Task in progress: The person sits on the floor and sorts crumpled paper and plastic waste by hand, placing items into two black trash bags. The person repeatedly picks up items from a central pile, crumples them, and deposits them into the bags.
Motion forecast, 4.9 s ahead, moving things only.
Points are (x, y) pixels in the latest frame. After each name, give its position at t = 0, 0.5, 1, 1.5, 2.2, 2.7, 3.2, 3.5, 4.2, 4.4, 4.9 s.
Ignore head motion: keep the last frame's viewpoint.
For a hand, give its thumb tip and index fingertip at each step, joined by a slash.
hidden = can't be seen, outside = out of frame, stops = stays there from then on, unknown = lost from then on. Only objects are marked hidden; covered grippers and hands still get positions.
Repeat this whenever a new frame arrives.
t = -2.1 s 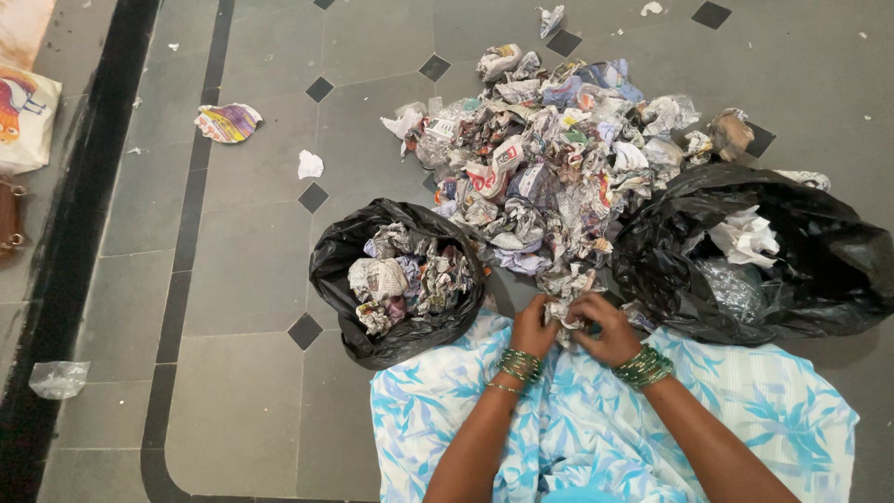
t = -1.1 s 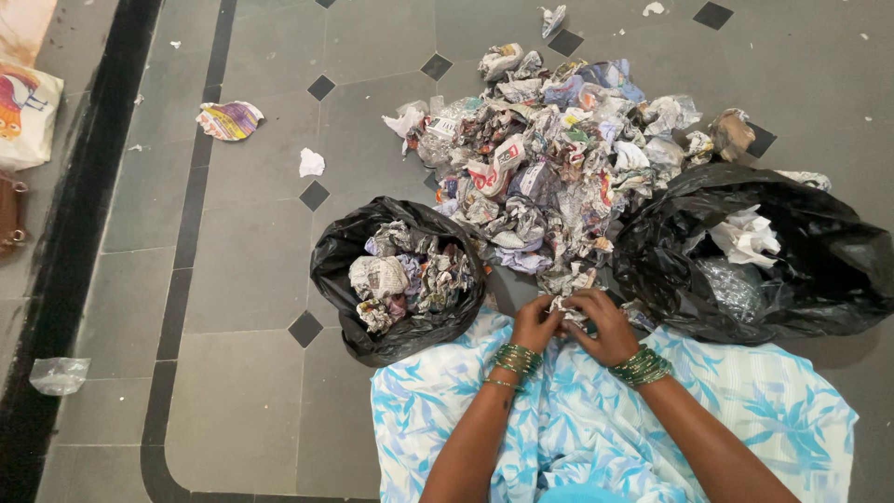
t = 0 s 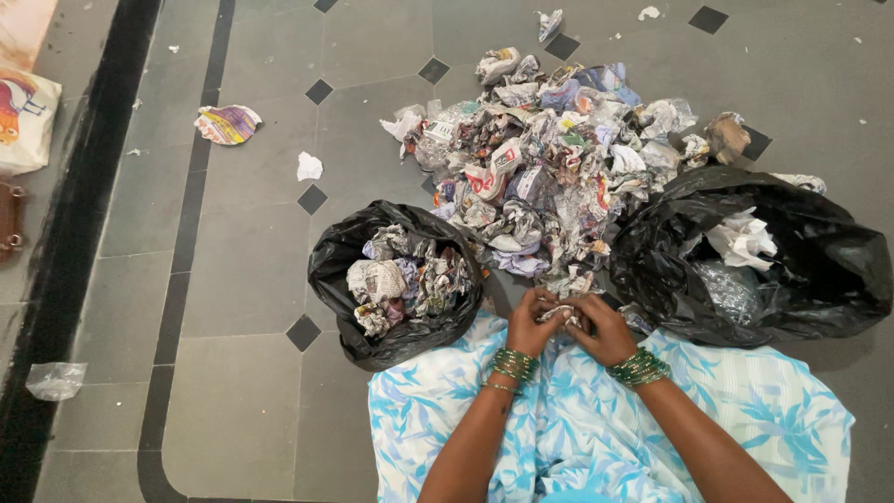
crumpled newspaper ball: (564, 314) (564, 309) (562, 313) (566, 317) (559, 311) (558, 313) (563, 310) (564, 310) (558, 305) (558, 308) (416, 264)
left hand: (566, 313)/(556, 300) (559, 310)/(554, 294) (558, 309)/(554, 301) (566, 316)/(564, 308) (562, 310)/(556, 299) (564, 312)/(562, 298) (564, 306)/(568, 308) (560, 307)/(556, 303) (561, 306)/(555, 294) (557, 307)/(554, 292) (427, 267)/(419, 256)
right hand: (567, 329)/(565, 300) (577, 322)/(570, 301) (565, 337)/(562, 297) (577, 320)/(570, 308) (571, 323)/(563, 302) (576, 320)/(559, 296) (566, 323)/(557, 291) (576, 317)/(566, 292) (567, 331)/(570, 277) (573, 333)/(561, 284) (570, 326)/(561, 282)

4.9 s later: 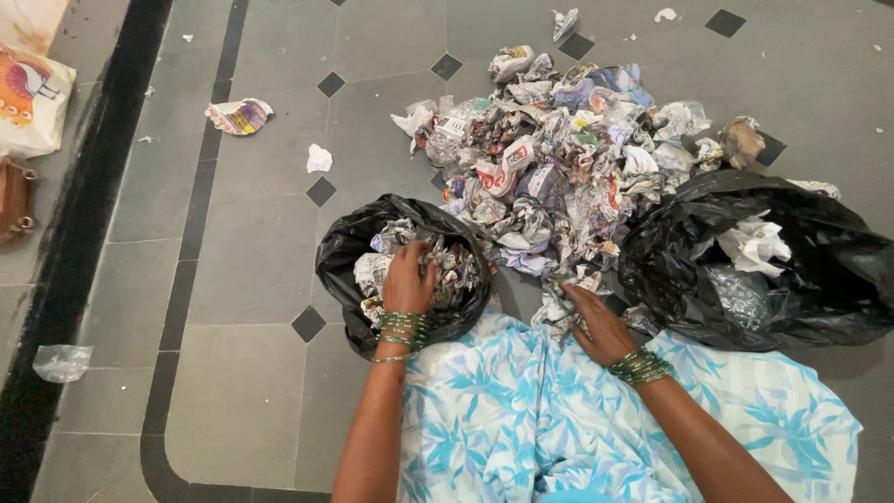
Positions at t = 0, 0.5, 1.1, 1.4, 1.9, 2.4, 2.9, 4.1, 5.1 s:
crumpled newspaper ball: (423, 258) (401, 258) hidden hidden hidden hidden hidden hidden hidden
crumpled lavender paper: (528, 257) (528, 257) (528, 257) (528, 257) (528, 257) (528, 257) (528, 257) (537, 261) (607, 264)
left hand: (434, 262)/(426, 251) (421, 273)/(414, 265) (471, 282)/(439, 234) (450, 292)/(447, 255) (425, 287)/(422, 273) (454, 280)/(455, 240) (433, 272)/(439, 257) (425, 276)/(434, 262) (457, 265)/(461, 253)
right hand: (576, 325)/(567, 281) (578, 328)/(563, 287) (475, 297)/(472, 262) (488, 277)/(489, 257) (489, 288)/(490, 263) (473, 317)/(477, 287) (509, 301)/(500, 278) (482, 272)/(466, 259) (565, 310)/(541, 272)

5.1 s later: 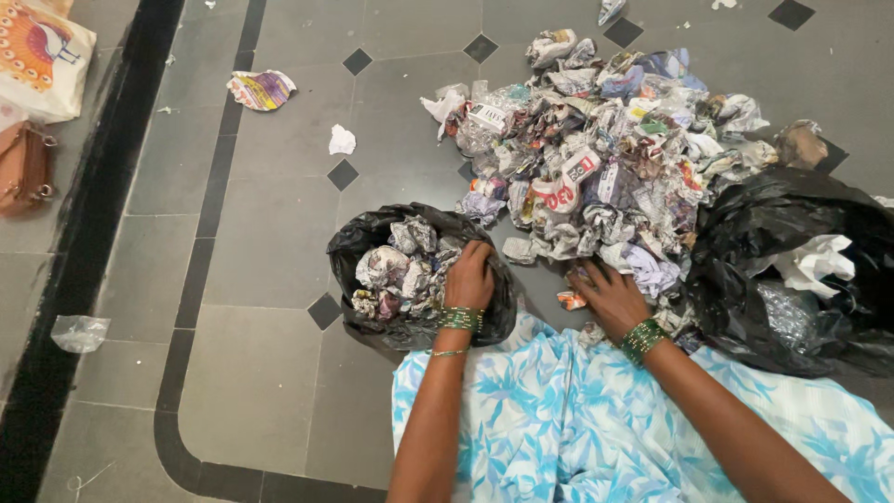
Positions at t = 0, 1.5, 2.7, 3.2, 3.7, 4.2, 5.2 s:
smaller black trash bag of crumpled paper: (420, 278) (440, 281) stops
clear crumpled plastic piece: hidden (629, 296) (602, 303) (610, 303) (598, 317) stops
small orange-yellow paper scrap: (570, 299) (592, 328) hidden hidden hidden hidden hidden
crumpled lavender paper: (647, 270) (653, 291) stops
left hand: (485, 264)/(490, 252) (570, 321)/(576, 293) (597, 326)/(588, 279) (603, 319)/(600, 287) (597, 315)/(582, 290) (584, 306)/(571, 283) (592, 308)/(589, 298)
right hand: (593, 313)/(570, 273) (651, 296)/(646, 288) (599, 335)/(619, 278) (616, 322)/(618, 286) (608, 321)/(602, 294) (591, 351)/(595, 295) (600, 328)/(599, 304)

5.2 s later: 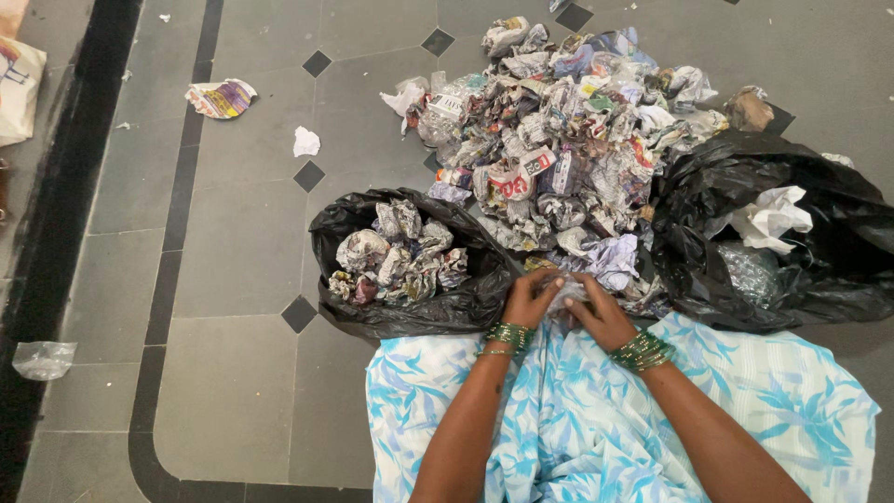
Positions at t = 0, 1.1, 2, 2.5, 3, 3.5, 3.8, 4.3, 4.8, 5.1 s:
left hand: (561, 284)/(559, 276) (554, 290)/(569, 262) (574, 297)/(572, 274) (565, 290)/(554, 278) (566, 288)/(559, 278) (561, 286)/(557, 278) (565, 288)/(560, 288) (568, 289)/(568, 274) (569, 289)/(564, 286) (559, 283)/(548, 271)
right hand: (568, 302)/(567, 280) (586, 284)/(578, 281) (588, 289)/(566, 285) (573, 294)/(559, 291) (573, 295)/(563, 280) (559, 318)/(558, 270) (569, 314)/(566, 270) (584, 287)/(569, 296) (579, 291)/(568, 296) (575, 294)/(564, 275)

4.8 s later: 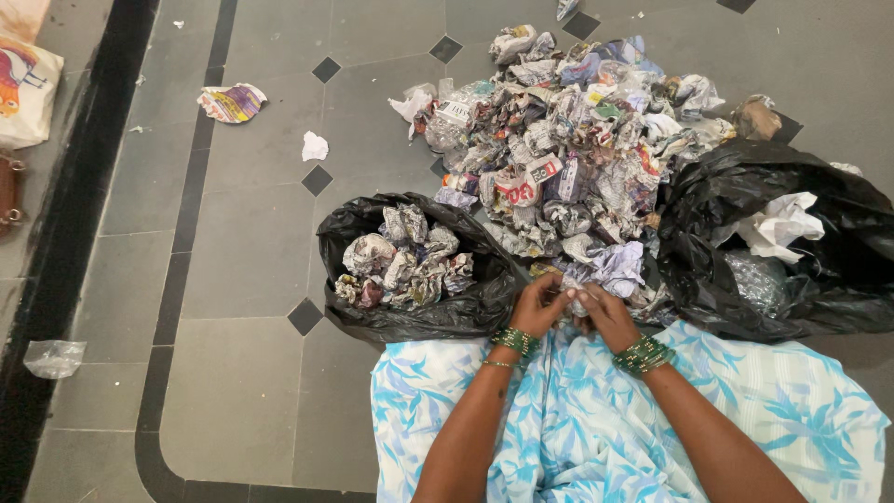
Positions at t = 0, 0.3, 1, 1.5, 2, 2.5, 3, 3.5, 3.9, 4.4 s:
left hand: (574, 293)/(569, 290) (564, 287)/(553, 275) (568, 293)/(561, 280) (561, 289)/(553, 283) (569, 292)/(563, 294) stops
right hand: (584, 295)/(573, 301) (579, 298)/(569, 279) (580, 296)/(572, 282) (566, 310)/(564, 272) (578, 300)/(573, 285) (583, 293)/(577, 300) (578, 298)/(574, 306) (575, 302)/(572, 299) (576, 301)/(574, 301) (580, 307)/(578, 300)

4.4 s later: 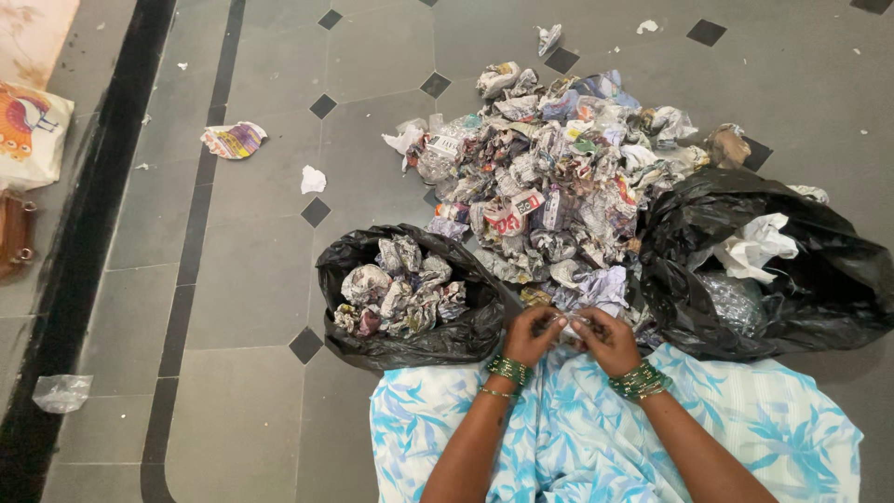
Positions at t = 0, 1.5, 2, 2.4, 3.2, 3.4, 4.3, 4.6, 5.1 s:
clear crumpled plastic piece: (568, 328) (706, 286) (709, 287) (717, 292) stops
crumpled newspaper scrap: hidden hidden hidden (571, 339) (564, 338) (564, 338) (569, 312) (569, 308) (567, 300)
left hand: (565, 323)/(561, 316) (569, 334)/(566, 324) (548, 322)/(545, 312) (540, 321)/(533, 303) (548, 331)/(553, 311) (549, 330)/(551, 301) (561, 315)/(554, 299) (558, 310)/(556, 301) (564, 316)/(559, 321)
right hand: (575, 328)/(573, 320) (707, 305)/(736, 254) (743, 295)/(752, 257) (750, 287)/(747, 268) (580, 346)/(568, 328) (582, 344)/(571, 328) (580, 324)/(585, 308) (583, 323)/(581, 308) (578, 329)/(584, 302)

